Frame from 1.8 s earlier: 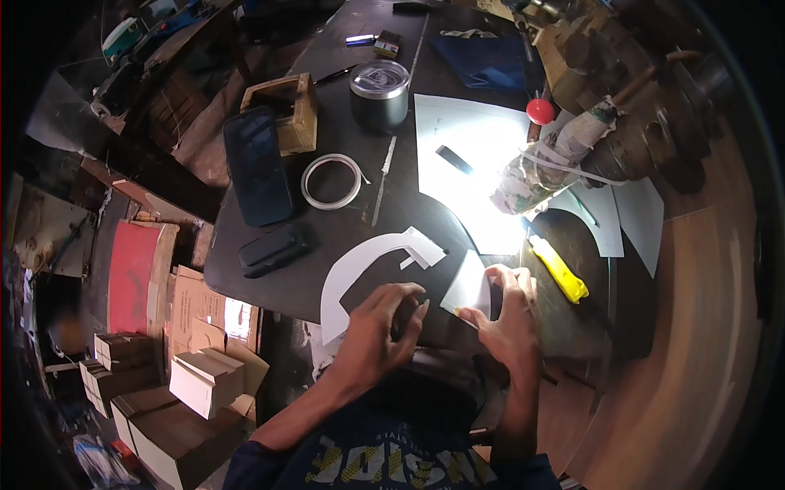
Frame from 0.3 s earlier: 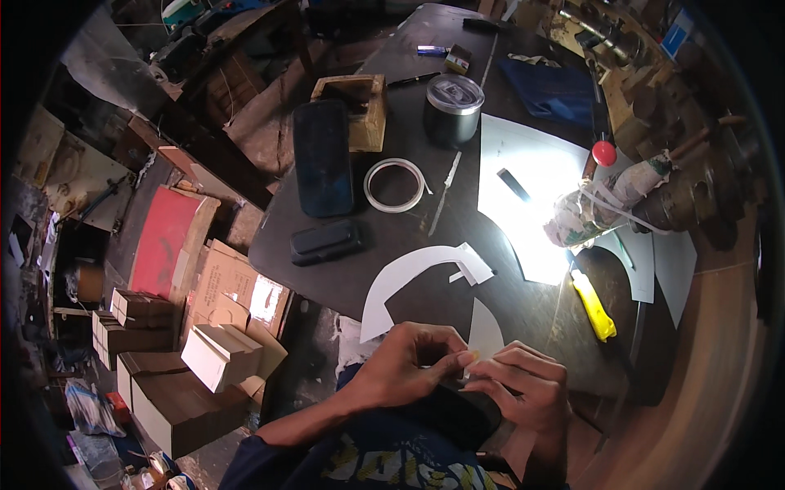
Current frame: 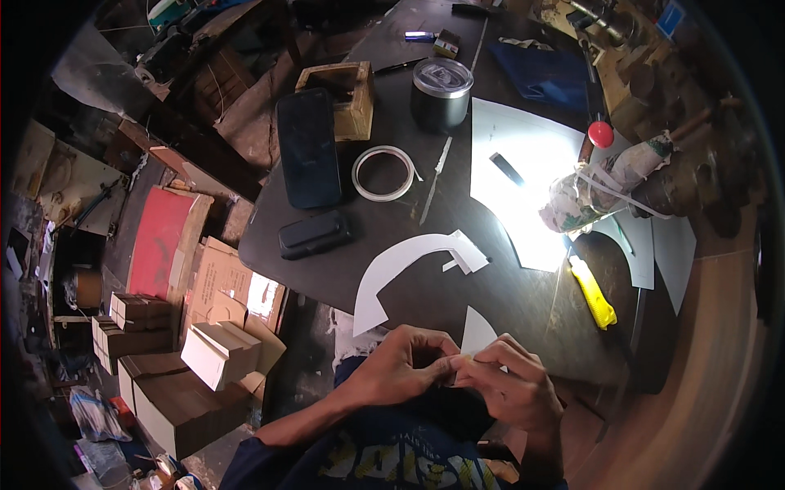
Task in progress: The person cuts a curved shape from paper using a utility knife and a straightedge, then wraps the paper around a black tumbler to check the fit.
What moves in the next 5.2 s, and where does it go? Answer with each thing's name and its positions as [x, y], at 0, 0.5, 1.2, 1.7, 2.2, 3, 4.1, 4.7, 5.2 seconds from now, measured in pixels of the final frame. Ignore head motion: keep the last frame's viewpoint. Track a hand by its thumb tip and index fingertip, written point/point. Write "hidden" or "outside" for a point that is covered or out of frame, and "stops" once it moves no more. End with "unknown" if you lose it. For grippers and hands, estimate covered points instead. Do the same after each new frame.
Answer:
fan-shaped white paper piece: [478, 339] [467, 316] [460, 323] [470, 316] [462, 320] stops
curved white paper template: [395, 257] [395, 257] [397, 257] [456, 263] [472, 249] stops
left hand: [460, 360]/[457, 370] [441, 323]/[438, 331] [356, 314]/[353, 331] [430, 336]/[428, 334] [447, 294]/[441, 276] [441, 293]/[430, 277] [436, 296]/[450, 279] [424, 299]/[437, 285] [443, 304]/[452, 290]
right hand: [460, 380]/[457, 363] [527, 404]/[534, 391] [483, 314]/[491, 312] [461, 330]/[459, 327] [474, 312]/[475, 311] [472, 310]/[473, 310] [471, 313]/[472, 314] stops

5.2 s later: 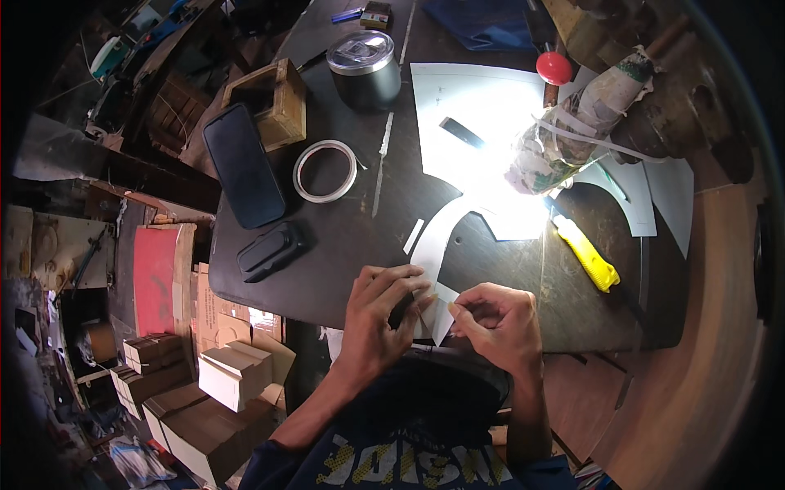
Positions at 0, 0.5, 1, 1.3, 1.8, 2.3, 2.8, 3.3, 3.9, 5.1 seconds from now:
fan-shaped white paper piece: [440, 310] [452, 306] [474, 322] [470, 301] [468, 268] [472, 268] [471, 268] [471, 269] [467, 269] [473, 265]
curved white paper template: [438, 229] [446, 222] [387, 295] [397, 306] [399, 316] [402, 324] [402, 319] [402, 318] [403, 320] [405, 328]
yellow utility knife: [584, 251] [583, 252] [583, 253] [588, 257] [594, 303] [510, 372] [497, 377] [499, 376] [523, 327] [472, 309]
long dark metal ruler: [552, 208] [552, 208] [552, 208] [552, 208] [561, 251] [450, 280] [441, 293] [441, 293] [445, 300] [442, 283]
left hand: [420, 295]/[425, 280] [424, 289]/[433, 266] [439, 338]/[434, 291] [410, 312]/[415, 291] [436, 312]/[446, 264] [436, 302]/[418, 235] [444, 302]/[419, 238] [441, 303]/[418, 238] [444, 299]/[416, 237] [439, 294]/[421, 239]
right hand: [453, 305]/[456, 303] [579, 264]/[602, 242] [582, 274]/[597, 257] [587, 280]/[598, 258] [576, 296]/[592, 303] [492, 359]/[502, 358] [481, 371]/[493, 359] [480, 370]/[495, 363] [504, 339]/[519, 317] [469, 325]/[488, 319]

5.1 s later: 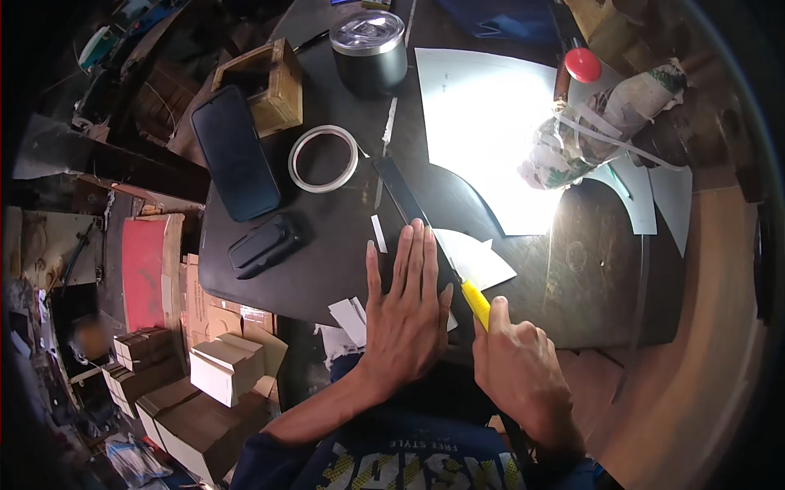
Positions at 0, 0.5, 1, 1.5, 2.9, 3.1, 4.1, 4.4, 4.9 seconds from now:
fan-shaped white paper piece: [478, 261] [482, 277] [487, 284] [451, 310] [457, 313] [448, 315] [424, 346] [375, 349] [376, 336]
curved white paper template: [408, 326] [403, 308] [411, 306] [402, 253] [396, 246] [395, 243] [388, 269] [405, 278] [405, 271]
yellow utility knife: [478, 306] [520, 329] [575, 325] [510, 321] [471, 339] [459, 311] [567, 267] stops
long dark metal ruler: [446, 279] [452, 298] [532, 254] [559, 235] stops
black tumbler with steel rim: [370, 54] [370, 54] [370, 54] [370, 54] [370, 54] [370, 54] [370, 54] [370, 54] [400, 54]
left hand: [443, 290]/[425, 234] [437, 291]/[423, 231] [429, 312]/[404, 269] [409, 295]/[409, 239] [422, 298]/[399, 242] [420, 300]/[399, 243] [400, 344]/[398, 344] [360, 329]/[366, 324] [381, 321]/[371, 300]
right hand: [474, 323]/[493, 316] [494, 350]/[512, 352] [549, 332]/[572, 330] [506, 330]/[520, 318] [467, 355]/[486, 350] [452, 325]/[471, 322] [508, 273]/[516, 239] [415, 205]/[425, 152] [360, 99]/[399, 48]

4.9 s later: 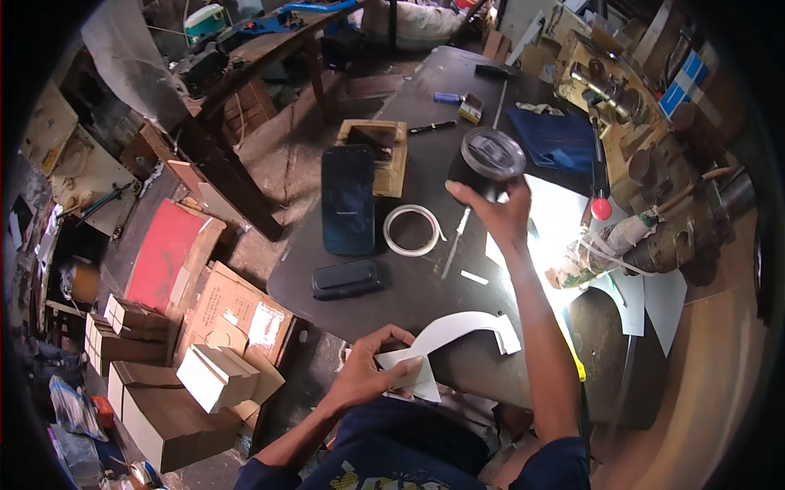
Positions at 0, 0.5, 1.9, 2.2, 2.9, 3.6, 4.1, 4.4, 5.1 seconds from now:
fan-shaped white paper piece: [413, 372] [419, 385] [386, 356] [394, 358] [430, 345] [429, 345] [431, 345] [422, 353] [392, 356]
curved white paper template: [450, 326] [465, 328] [470, 335] [471, 334] [484, 326] [482, 326] [483, 324] [480, 334] [473, 345]
black tumbler with steel rim: [487, 165] [491, 375] [478, 375] [476, 375] [491, 369] [490, 369] [490, 367] [484, 376] [475, 385]
left hand: [423, 360]/[415, 343] [424, 369]/[426, 346] [401, 359]/[404, 356] [405, 356]/[410, 357] [442, 343]/[446, 350] [443, 342]/[446, 349] [443, 341]/[445, 350] [438, 353]/[438, 359] [404, 359]/[408, 356]
right hand: [454, 191]/[486, 159] [482, 394]/[498, 348] [464, 410]/[529, 339] [469, 408]/[532, 338] [493, 397]/[547, 333] [496, 396]/[549, 336] [498, 392]/[551, 333] [481, 405]/[548, 344] [457, 420]/[531, 357]

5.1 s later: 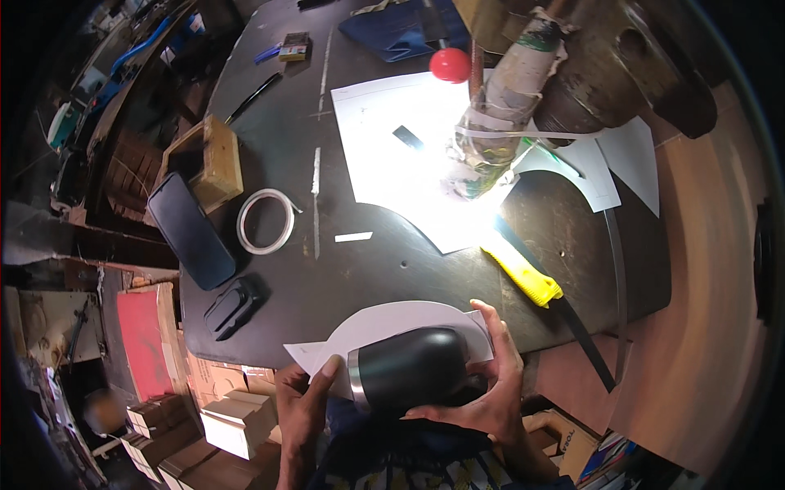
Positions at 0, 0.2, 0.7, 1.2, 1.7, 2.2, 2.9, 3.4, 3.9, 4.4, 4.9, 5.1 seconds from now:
fan-shaped white paper piece: [319, 363] [315, 362] [318, 364] [331, 367] [334, 363] [303, 353] [343, 357] [322, 327] [336, 308] [341, 306] stops
curved white paper template: [396, 315] [395, 316] [396, 319] [401, 320] [400, 314] [324, 278] [344, 283] [387, 325] [393, 295] [396, 299] stops
yellow utility knife: [521, 268] [521, 268] [521, 268] [521, 268] [521, 268] [521, 268] [521, 268] [531, 252] [426, 327] [414, 322] stops
black tumbler with steel rim: [407, 370] [405, 371] [407, 371] [415, 371] [411, 368] [534, 325] [594, 216] stops
left hand: [330, 362]/[338, 353] [328, 360]/[336, 352] [329, 364]/[337, 355] [340, 363]/[347, 355] [344, 360]/[350, 351] [305, 346]/[297, 332] [326, 352]/[310, 339] [324, 342]/[326, 321] [342, 306]/[355, 286] [343, 313]/[362, 296] stops
right hand: [410, 410]/[476, 299] [410, 411]/[476, 301] [412, 412]/[476, 304] [416, 414]/[483, 300] [416, 405]/[487, 298] [502, 354]/[527, 283] [590, 226]/[625, 212] [544, 265]/[541, 251] [428, 334]/[439, 321] [418, 329]/[431, 320] stops

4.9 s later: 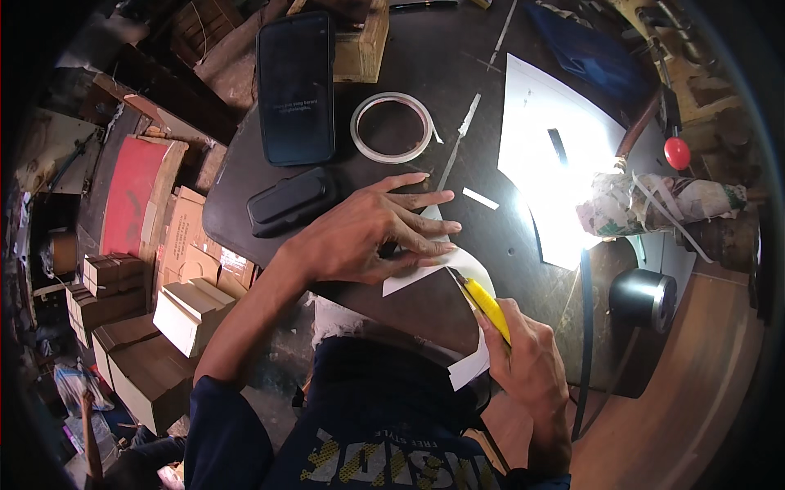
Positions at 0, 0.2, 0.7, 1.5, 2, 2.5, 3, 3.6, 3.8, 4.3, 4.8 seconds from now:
fan-shaped white paper piece: [418, 258] [418, 259] [421, 254] [421, 256] [420, 256] [419, 254] [409, 246] [433, 324] stops
curved white paper template: [480, 279] [480, 280] [482, 281] [480, 285] [481, 287] [478, 290] [471, 283] [464, 242] stops
yellow utility knife: [487, 309] [487, 309] [483, 306] [481, 309] [484, 317] [490, 334] [494, 354] [484, 341] [477, 340] [476, 337] [475, 331]
left hand: [415, 261]/[447, 257] [415, 261]/[447, 256] [419, 263]/[456, 257] [420, 266]/[450, 258] [420, 266]/[449, 256] [423, 264]/[447, 253] [409, 251]/[442, 241] [420, 309]/[428, 277] stops
right hand: [484, 317]/[492, 311] [483, 317]/[492, 310] [474, 322]/[492, 316] [471, 328]/[490, 322] [476, 335]/[493, 332] [476, 348]/[495, 348] [481, 365]/[499, 362] [466, 351]/[479, 344] stops

